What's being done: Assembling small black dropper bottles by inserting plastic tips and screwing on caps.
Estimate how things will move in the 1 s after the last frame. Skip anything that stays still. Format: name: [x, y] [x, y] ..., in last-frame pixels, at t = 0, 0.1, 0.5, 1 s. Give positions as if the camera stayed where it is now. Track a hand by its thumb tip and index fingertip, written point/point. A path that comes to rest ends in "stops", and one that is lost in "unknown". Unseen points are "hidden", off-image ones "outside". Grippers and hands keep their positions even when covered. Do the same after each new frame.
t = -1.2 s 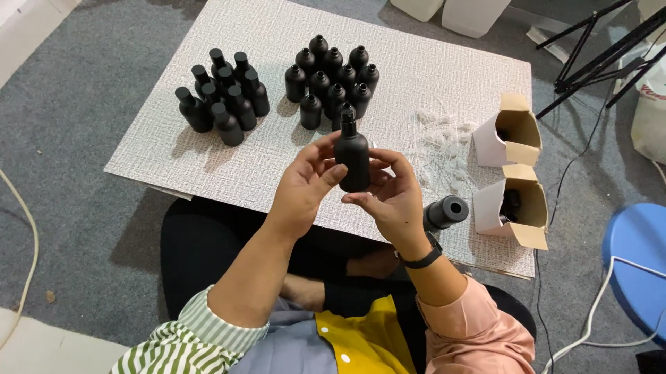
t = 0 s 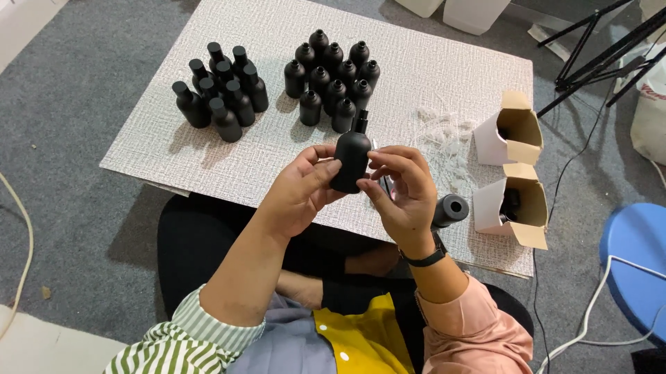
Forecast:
black bottle with spray nozzle: [351, 158] [350, 159] [340, 159] [319, 161]
left hand: [333, 162]/[339, 149] [338, 169]/[341, 152] [329, 157]/[342, 156] [294, 149]/[328, 157]
right hand: [358, 178]/[372, 150] [360, 174]/[372, 147] [359, 174]/[364, 153] [465, 134]/[483, 121]

